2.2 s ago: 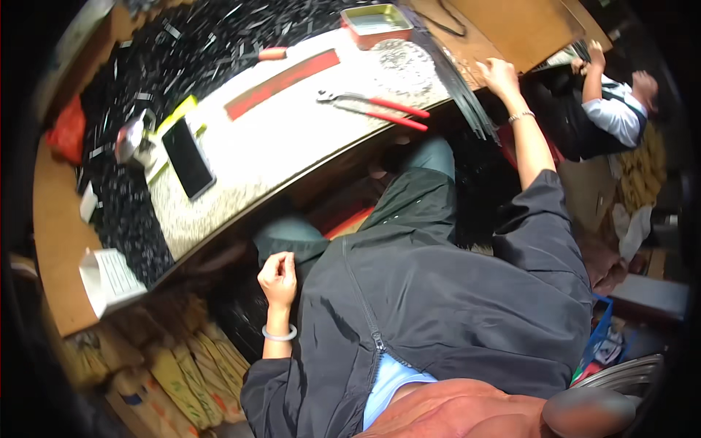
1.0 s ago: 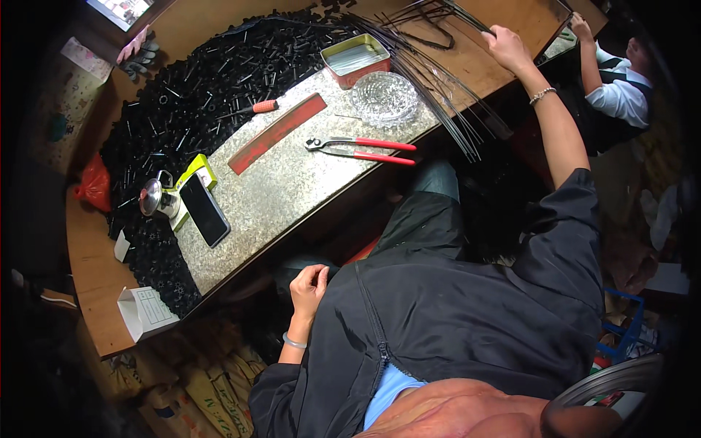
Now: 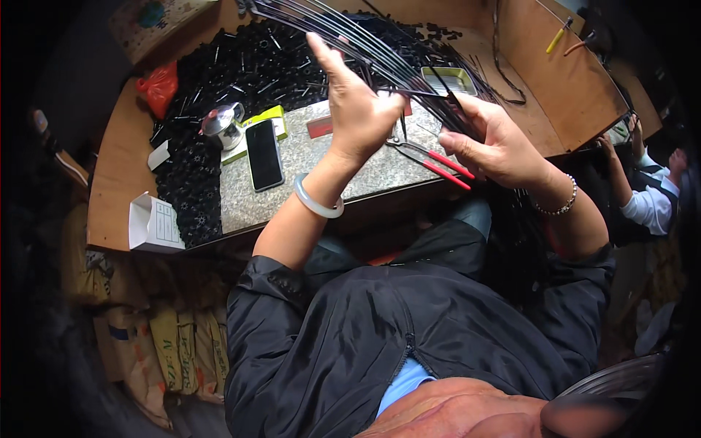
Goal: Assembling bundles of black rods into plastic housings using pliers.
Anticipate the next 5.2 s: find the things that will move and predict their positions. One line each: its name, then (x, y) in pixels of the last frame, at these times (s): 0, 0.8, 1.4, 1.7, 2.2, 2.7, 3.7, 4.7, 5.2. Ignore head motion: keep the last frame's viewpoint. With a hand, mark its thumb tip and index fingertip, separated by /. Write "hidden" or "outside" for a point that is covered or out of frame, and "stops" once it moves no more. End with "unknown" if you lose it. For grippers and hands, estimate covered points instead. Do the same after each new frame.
bundle of black hinged rods: (378, 64) (338, 88) (292, 96) (311, 101) (379, 118) (419, 129) (374, 194) (382, 202) (381, 204)
single thin black rod: hidden hidden (572, 113) (519, 134) hidden hidden hidden hidden hidden
thin metal pin: hidden hidden hidden hidden hidden hidden hidden (447, 90) (368, 105)
left hand: (413, 95)/(315, 38) (328, 81)/(328, 49) (269, 69)/(271, 52) (296, 81)/(304, 61) (387, 106)/(394, 84) (366, 124)/(378, 117) (376, 212)/(408, 191) (384, 198)/(417, 193) (380, 198)/(415, 194)
right hand: (443, 142)/(423, 111) (475, 184)/(463, 186) (591, 168)/(584, 169) (542, 162)/(546, 159) (451, 214)/(429, 208) (466, 223)/(449, 211) (443, 147)/(443, 141) (450, 85)/(452, 83) (372, 98)/(375, 97)

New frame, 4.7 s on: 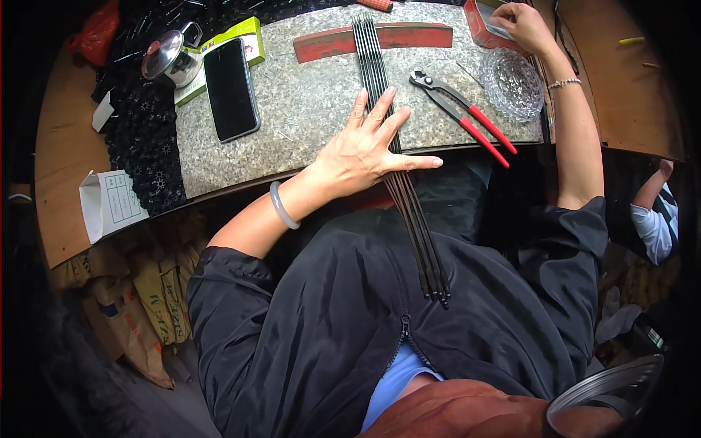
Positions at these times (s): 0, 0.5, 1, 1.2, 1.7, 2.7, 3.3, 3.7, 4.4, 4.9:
thin metal pin: (490, 24) (386, 23) (379, 23) (376, 24) (373, 24) (364, 23) (364, 24) (366, 24) (362, 23) (358, 23)
right hand: (495, 21)/(497, 19) (394, 15)/(397, 13) (390, 18)/(392, 19) (387, 17)/(391, 20) (375, 18)/(380, 22) (374, 10)/(364, 3) (369, 13)/(374, 12) (371, 11)/(377, 14) (368, 13)/(373, 12) (364, 14)/(371, 11)

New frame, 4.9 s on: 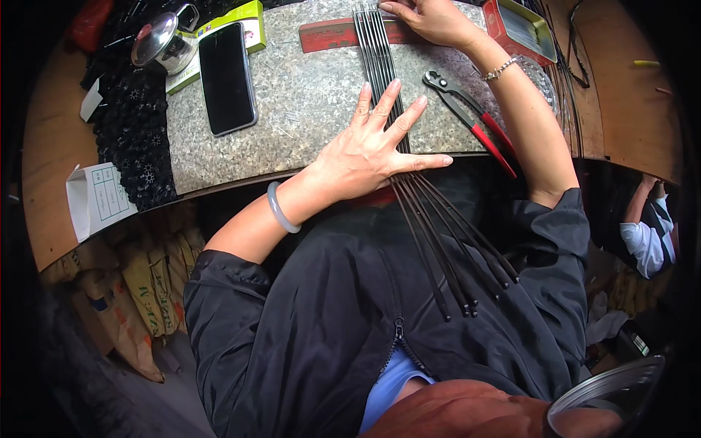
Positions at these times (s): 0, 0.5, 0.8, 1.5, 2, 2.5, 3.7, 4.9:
bundle of black hinged rods: (404, 173) (405, 172) (403, 171) (405, 170) (403, 171) (402, 169) (448, 189) (433, 189)
short silver wire: hidden hidden hidden hidden hidden hidden (530, 21) (523, 253)
short silver wire: hidden hidden hidden hidden hidden hidden (532, 25) (520, 257)
left hand: (401, 156)/(451, 160) (398, 153)/(453, 158) (396, 152)/(452, 157) (404, 156)/(453, 155) (400, 157)/(452, 155) (399, 157)/(453, 156) (478, 235)/(517, 197) (459, 221)/(475, 211)
right hand: (386, 2)/outside outside (409, 1)/outside outside/(396, 7) (388, 2)/(387, 2) (387, 1)/outside (538, 18)/(536, 11) (533, 255)/(553, 262)

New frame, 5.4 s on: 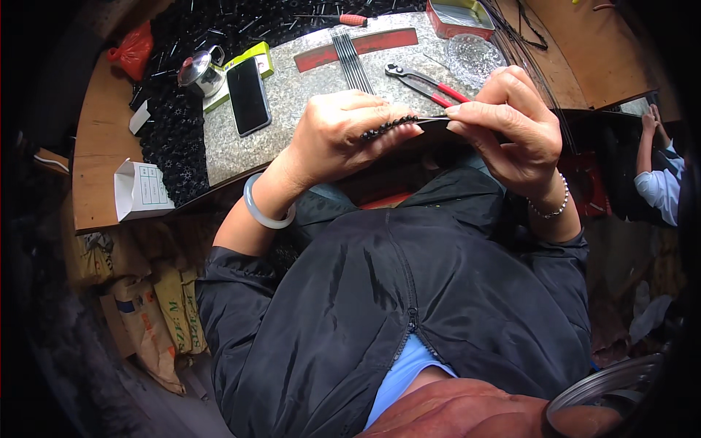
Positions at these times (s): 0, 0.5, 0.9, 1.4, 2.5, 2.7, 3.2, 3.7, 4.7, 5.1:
bundle of black hinged rods: (367, 109) (373, 113) (365, 106) (480, 144) (398, 157) (394, 159) (404, 215) (408, 198) (406, 231) (401, 242)
short silver wire: (435, 116) (411, 132) (435, 120) hidden hidden hidden (416, 123) (414, 126) (410, 133) (396, 141)
short silver wire: (435, 120) (406, 135) (392, 135) hidden hidden hidden (425, 129) (422, 133) (415, 141) (404, 149)
long black plastic housing: hidden hidden hidden hidden hidden hidden hidden hidden (318, 122) (336, 136)
small black plastic housing: hidden hidden hidden hidden hidden hidden hidden hidden (337, 120) (369, 131)
left hand: (400, 131)/(406, 117) (418, 148)/(416, 121) (408, 162)/(424, 108) (404, 141)/(397, 83) (392, 85)/(384, 17) (374, 90)/(414, 73) (297, 42)/(290, 27) outside (338, 113)/(353, 109) (365, 130)/(381, 125)
right hand: (457, 124)/(458, 108) (439, 139)/(430, 115) (447, 152)/(462, 67) (519, 146)/(495, 149) (373, 177)/(369, 179) (405, 173)/(371, 164) (412, 130)/(392, 152) (414, 119)/(397, 142) (406, 160)/(400, 165) (399, 172)/(387, 173)

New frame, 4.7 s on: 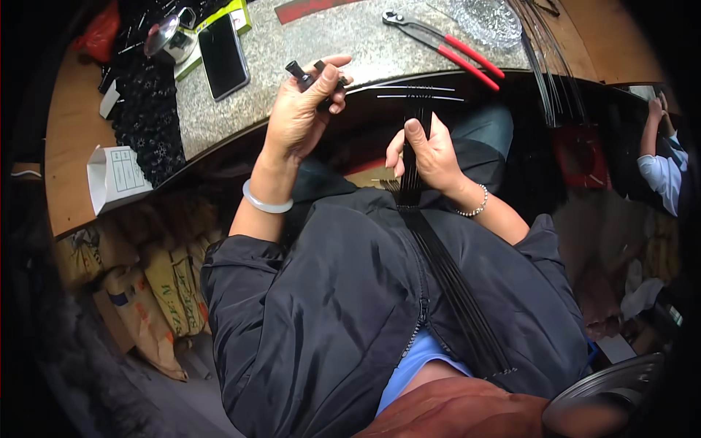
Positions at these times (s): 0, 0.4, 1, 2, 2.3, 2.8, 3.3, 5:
short silver wire: (414, 88) (399, 97) (404, 95) (406, 91) (406, 90) (406, 90) (405, 89) (404, 96)
short silver wire: (421, 97) (408, 106) (407, 104) (407, 100) (407, 100) (407, 100) (406, 99) (405, 105)
long black plastic housing: (303, 77) (326, 91) (337, 83) (334, 86) (335, 86) (335, 90) (332, 91) (327, 115)
small black plastic housing: (326, 72) (366, 84) (370, 81) (377, 80) (373, 79) (378, 82) stops
left hand: (328, 65)/(346, 61) (362, 83)/(380, 79) (372, 83)/(387, 70) (372, 84)/(383, 60) (371, 80)/(385, 81) (375, 86)/(389, 84) (374, 91)/(388, 82) (381, 112)/(379, 85)
right hand: (411, 119)/(402, 124) (403, 132)/(387, 134) (401, 131)/(385, 133) (401, 128)/(388, 131) (402, 127)/(387, 132) (402, 127)/(387, 132) (399, 125)/(387, 132) (399, 133)/(378, 126)

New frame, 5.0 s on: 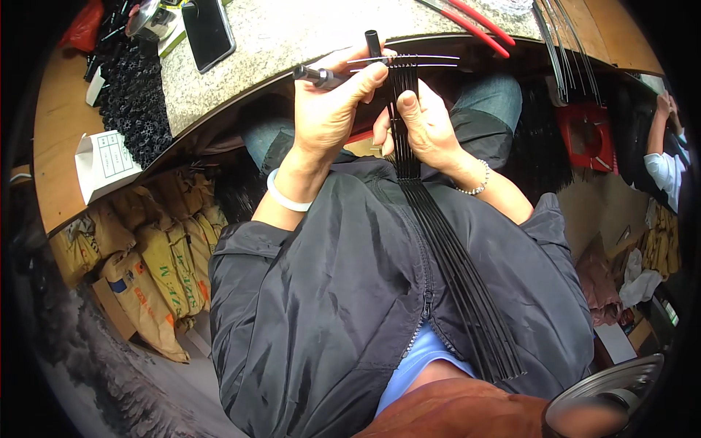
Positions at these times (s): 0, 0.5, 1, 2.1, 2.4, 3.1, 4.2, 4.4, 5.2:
bundle of black hinged rods: (409, 181) (409, 180) (411, 180) (408, 179) (409, 181) (409, 179) (406, 179) (404, 177) (399, 112)
thin metal pin: (508, 377) (508, 378) (508, 377) (513, 370) (512, 372) (513, 372) (528, 362) (536, 357) hidden
short silver wire: (404, 56) (404, 51) (405, 47) (388, 51) (390, 52) (391, 52) (399, 59) (400, 60) (381, 29)
short silver wire: (405, 66) (404, 62) (405, 58) (402, 56) (403, 57) (404, 58) (404, 62) (404, 64) (386, 32)
long black plastic housing: (317, 77) (325, 64) (328, 56) (371, 13) (369, 16) (366, 17) (390, 28) (397, 29) outside
left hand: (378, 72)/(375, 44) (372, 71)/(382, 56) (376, 66)/(384, 59) (368, 13)/(385, 8) (365, 17)/(379, 17) (376, 35)/(388, 29) (399, 83)/(396, 36) (394, 84)/(401, 43) (360, 33)/(384, 14)
right hand: (398, 95)/(375, 89) (411, 81)/(372, 99) (417, 72)/(374, 112) (406, 70)/(384, 119) (407, 73)/(384, 120) (407, 72)/(385, 123) (420, 79)/(396, 125) (422, 80)/(399, 128) (398, 53)/(386, 98)

